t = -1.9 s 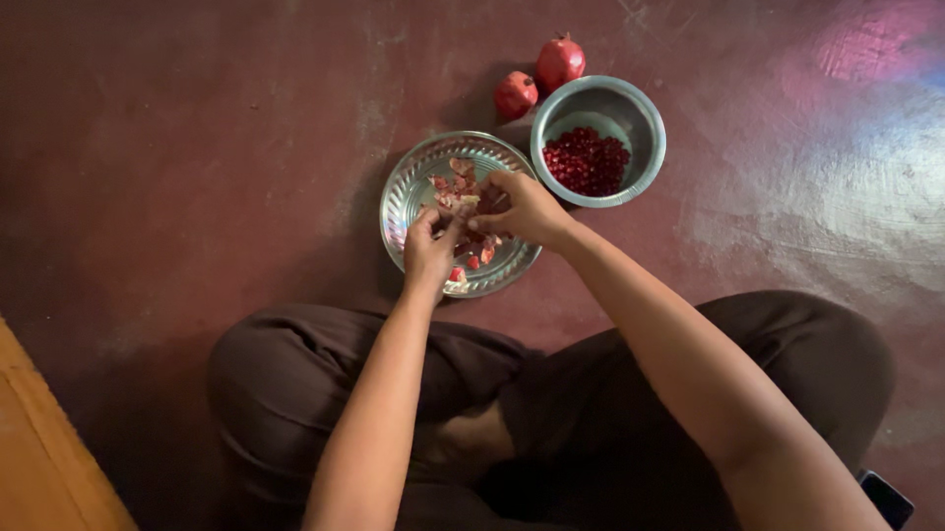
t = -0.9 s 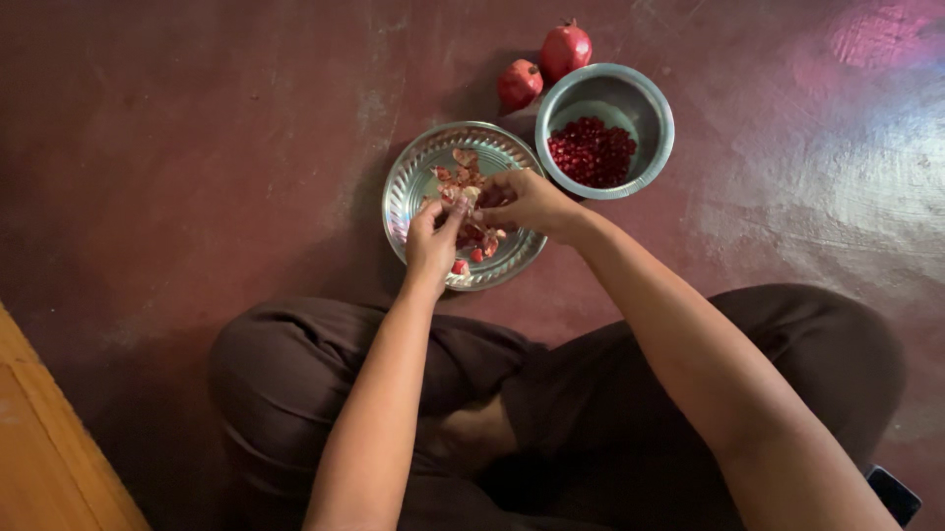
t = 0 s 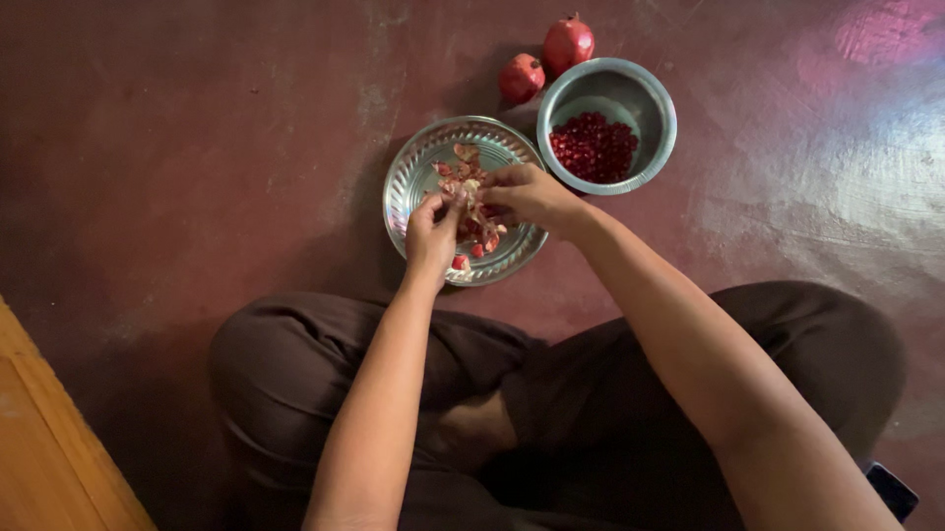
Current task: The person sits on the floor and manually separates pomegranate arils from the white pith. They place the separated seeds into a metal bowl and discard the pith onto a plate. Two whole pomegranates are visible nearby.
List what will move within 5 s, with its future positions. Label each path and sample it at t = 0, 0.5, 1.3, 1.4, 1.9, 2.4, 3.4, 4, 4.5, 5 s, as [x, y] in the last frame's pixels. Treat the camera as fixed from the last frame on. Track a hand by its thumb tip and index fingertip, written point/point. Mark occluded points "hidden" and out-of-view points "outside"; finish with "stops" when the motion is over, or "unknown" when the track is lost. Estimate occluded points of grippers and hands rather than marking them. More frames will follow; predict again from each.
right hand: [483, 194]/[476, 197] [486, 205]/[479, 200] [483, 209]/[483, 198] [484, 209]/[482, 194] [484, 214]/[480, 189] [486, 206]/[482, 204] [484, 198]/[478, 202] [484, 212]/[481, 207] [480, 198]/[482, 211] [492, 191]/[485, 206]

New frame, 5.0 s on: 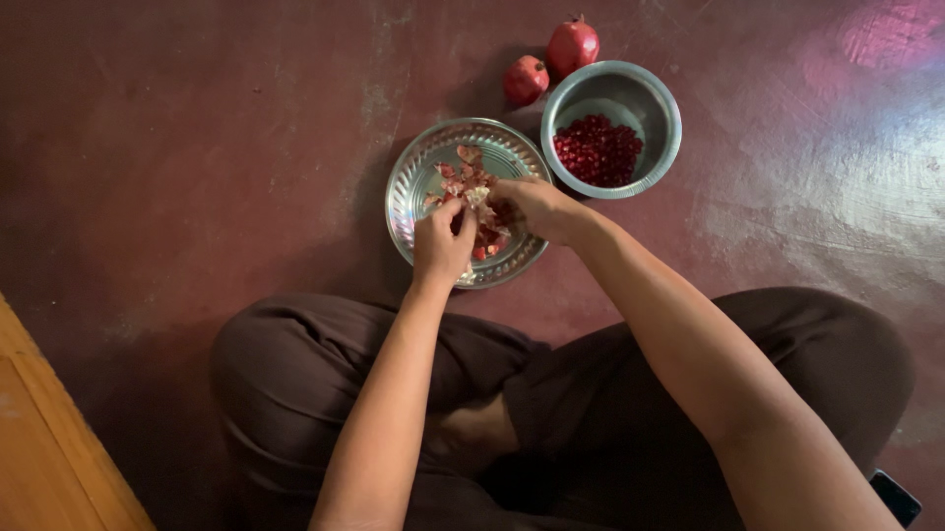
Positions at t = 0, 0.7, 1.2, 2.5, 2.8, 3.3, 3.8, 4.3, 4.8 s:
pomegranate piece with white pith: [474, 199] [452, 186] [453, 184] [459, 191] [462, 195] [460, 197] [464, 200] stops
left hand: [473, 210]/[470, 211] [446, 190]/[461, 197] [445, 186]/[461, 196] [466, 199]/[455, 187] [470, 204]/[462, 188] [466, 205]/[461, 193] [461, 200]/[465, 202] [464, 204]/[472, 195] [472, 206]/[473, 192]
right hand: [495, 190]/[488, 206] [574, 164]/[568, 144] [643, 119]/[625, 97] [480, 179]/[489, 173] [475, 190]/[484, 178] [495, 182]/[480, 186] [484, 207]/[488, 198] [489, 201]/[497, 196] [479, 199]/[484, 195]

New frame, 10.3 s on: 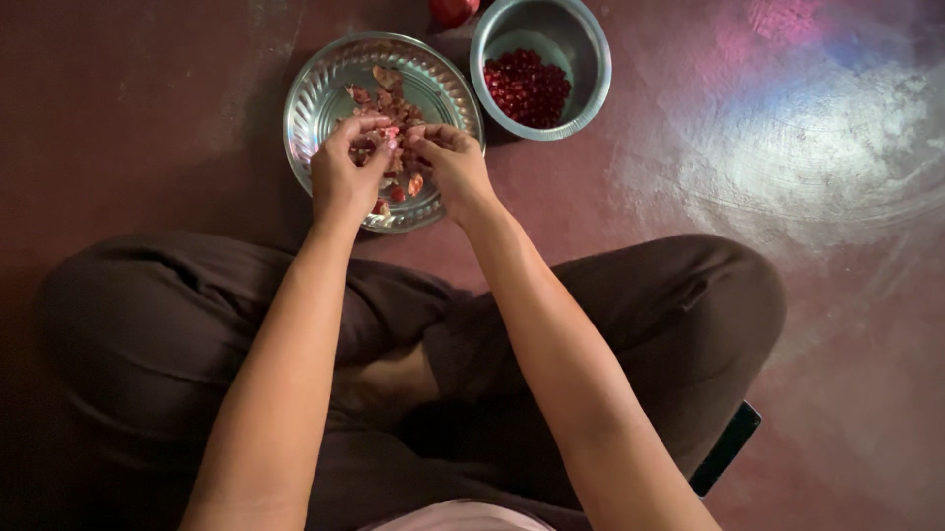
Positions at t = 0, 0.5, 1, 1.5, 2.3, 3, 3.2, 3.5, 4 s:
pomegranate piece with white pith: [387, 137] [402, 143] [386, 143] [390, 148] [398, 145] [401, 151] [401, 149] [400, 145] [398, 142]
left hand: [392, 142]/[385, 121] [398, 147]/[387, 131] [391, 152]/[389, 130] [393, 152]/[390, 131] [395, 153]/[391, 131] [405, 161]/[397, 145] [404, 158]/[399, 144] [397, 153]/[395, 135] [398, 147]/[390, 138]
right hand: [415, 136]/[411, 133] [433, 132]/[423, 127] [418, 123]/[418, 126] [399, 146]/[406, 138] [416, 128]/[410, 138] [415, 144]/[410, 144] stops

